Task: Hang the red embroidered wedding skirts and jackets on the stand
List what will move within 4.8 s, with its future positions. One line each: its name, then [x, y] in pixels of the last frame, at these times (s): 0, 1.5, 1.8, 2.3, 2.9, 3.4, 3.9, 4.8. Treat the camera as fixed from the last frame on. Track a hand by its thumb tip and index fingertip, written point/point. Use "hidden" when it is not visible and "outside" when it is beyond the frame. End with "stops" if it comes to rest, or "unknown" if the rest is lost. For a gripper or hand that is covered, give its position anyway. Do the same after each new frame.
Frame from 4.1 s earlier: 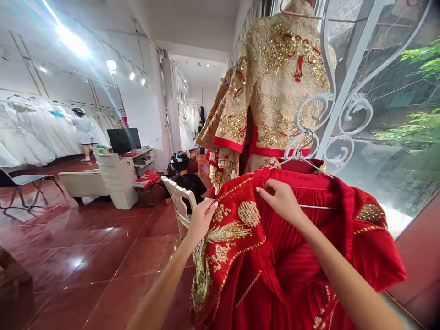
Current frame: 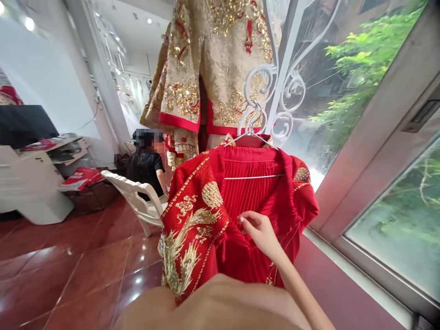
red embroidered pleated skirt: [237, 225] [239, 228] [240, 232] [247, 233] [240, 225] [241, 227] [241, 222] [236, 224]
right hand: [243, 217]/[240, 222] [284, 182]/[304, 161] [303, 169]/[296, 156] [310, 152]/[307, 162] [318, 139]/[320, 151] [296, 177]/[285, 165] [318, 161]/[323, 176] [312, 183]/[307, 187]

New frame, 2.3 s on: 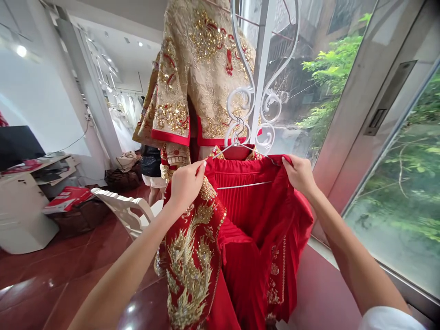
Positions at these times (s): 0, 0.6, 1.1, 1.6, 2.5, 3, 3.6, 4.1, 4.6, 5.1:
red embroidered pleated skirt: [234, 238] [230, 232] [229, 234] [230, 230] [224, 232] [225, 233] [232, 236] [237, 237] [219, 243] [234, 233]
left hand: [203, 165]/[204, 163] [257, 190]/[267, 181] [257, 191]/[261, 191] [262, 190]/[261, 192] [264, 187]/[257, 196] [267, 185]/[260, 188] [247, 194]/[250, 193] [170, 211]/[162, 204] unknown
right hand: [283, 159]/[283, 169] [290, 148]/[293, 157] [275, 183]/[266, 172] [292, 167]/[299, 180] [288, 187]/[286, 191] [289, 175]/[286, 187] [289, 187]/[284, 191] [213, 164]/[207, 157] [211, 172]/[209, 167] [269, 211]/[271, 220]

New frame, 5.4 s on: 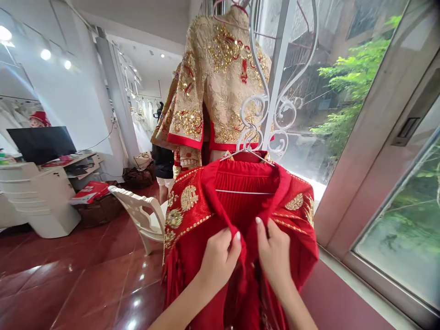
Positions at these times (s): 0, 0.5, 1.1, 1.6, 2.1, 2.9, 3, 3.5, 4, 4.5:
left hand: [231, 229]/[231, 244] [217, 252]/[220, 259] [235, 271]/[239, 270] [231, 285]/[232, 278] [235, 270]/[239, 265] [234, 286]/[237, 289] [235, 285]/[238, 288] [235, 290]/[236, 297] [232, 293]/[235, 298] [236, 283]/[237, 292]
right hand: [259, 219]/[259, 232] [261, 264]/[272, 249] [244, 269]/[241, 269] [239, 277]/[234, 278] [244, 268]/[241, 264] [235, 274]/[234, 287] [239, 267]/[238, 278] [237, 289]/[236, 295] [235, 287]/[236, 295] [243, 259]/[241, 269]

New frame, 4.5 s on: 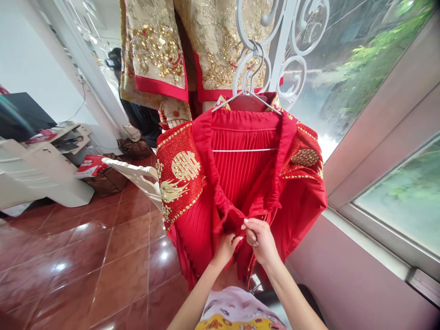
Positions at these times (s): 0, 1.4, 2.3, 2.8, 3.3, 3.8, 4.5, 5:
red embroidered pleated skirt: [239, 197] [239, 196] [240, 195] [239, 198] [240, 197] [241, 198] [241, 202] [244, 211]
left hand: [239, 236]/[240, 242] [247, 235]/[250, 248] unknown
right hand: [245, 220]/[243, 228] [241, 219]/[240, 221] [238, 224]/[237, 229] [238, 231]/[244, 243] [237, 231]/[237, 240] [238, 234]/[240, 238] [265, 223]/[258, 209] [318, 168]/[306, 176]

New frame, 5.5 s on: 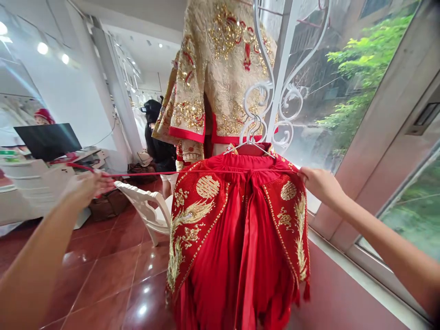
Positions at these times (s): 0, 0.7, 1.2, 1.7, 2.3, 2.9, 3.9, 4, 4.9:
right hand: [305, 175]/[302, 178] [265, 189]/[256, 183] [270, 178]/[263, 184] [286, 159]/[291, 167] [255, 158]/[250, 162] [252, 164]/[245, 166] [260, 169]/[261, 174] [267, 169]/[265, 174] [280, 173]/[272, 170]

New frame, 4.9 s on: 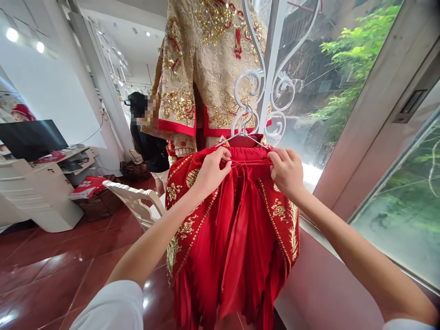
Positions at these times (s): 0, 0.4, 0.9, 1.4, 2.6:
red embroidered pleated skirt: [232, 234] [234, 232] [234, 233] [233, 221] [238, 235]
left hand: [229, 162]/[231, 159] [236, 164]/[237, 160] [231, 153]/[225, 149] [194, 158]/[192, 155] [179, 197]/[179, 199]
right hand: [272, 164]/[264, 161] [274, 168]/[266, 170] [271, 145]/[275, 154] [286, 152]/[284, 155] [300, 164]/[293, 164]

